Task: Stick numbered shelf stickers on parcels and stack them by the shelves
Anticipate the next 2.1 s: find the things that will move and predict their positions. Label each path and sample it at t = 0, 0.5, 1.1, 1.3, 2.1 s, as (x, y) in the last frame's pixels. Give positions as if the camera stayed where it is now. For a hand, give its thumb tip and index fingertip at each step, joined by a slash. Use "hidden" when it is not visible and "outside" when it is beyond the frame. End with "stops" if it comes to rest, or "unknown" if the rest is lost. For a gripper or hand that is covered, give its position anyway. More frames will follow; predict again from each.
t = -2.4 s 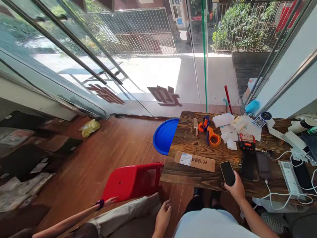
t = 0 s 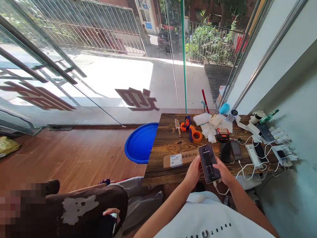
long flat cardboard box with white label: (183, 159) (183, 159) (183, 159) (182, 159) (192, 159)
smartphone with charging cable: (210, 164) (208, 161) (202, 159) (201, 163) (187, 173)
left hand: (202, 156)/(203, 158) (202, 154)/(204, 156) (195, 153)/(199, 154) (187, 158)/(189, 154) (172, 176)/(169, 163)
right hand: (211, 165)/(208, 158) (213, 156)/(208, 156) (204, 155)/(201, 155) (203, 156)/(200, 160) (187, 164)/(186, 172)

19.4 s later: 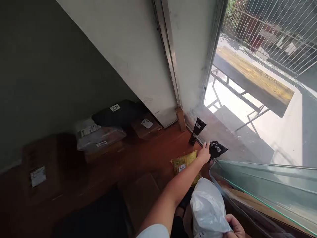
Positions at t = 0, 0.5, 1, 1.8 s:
long white plastic parcel: hidden hidden (212, 167) (214, 160)
long black plastic parcel: (216, 150) (211, 149) (208, 139) (207, 139)
left hand: (208, 156)/(210, 145) (208, 142)/(209, 142) (203, 133)/(207, 132) (188, 162)/(189, 158)

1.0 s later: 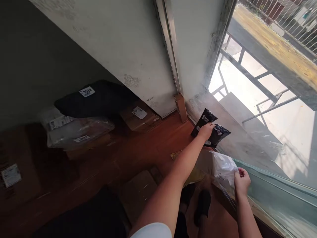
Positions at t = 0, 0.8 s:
long white plastic parcel: (224, 172) (223, 160)
left hand: (212, 128)/(216, 126) (193, 163)/(193, 157)
right hand: (238, 172)/(239, 170) (242, 164)/(244, 157)

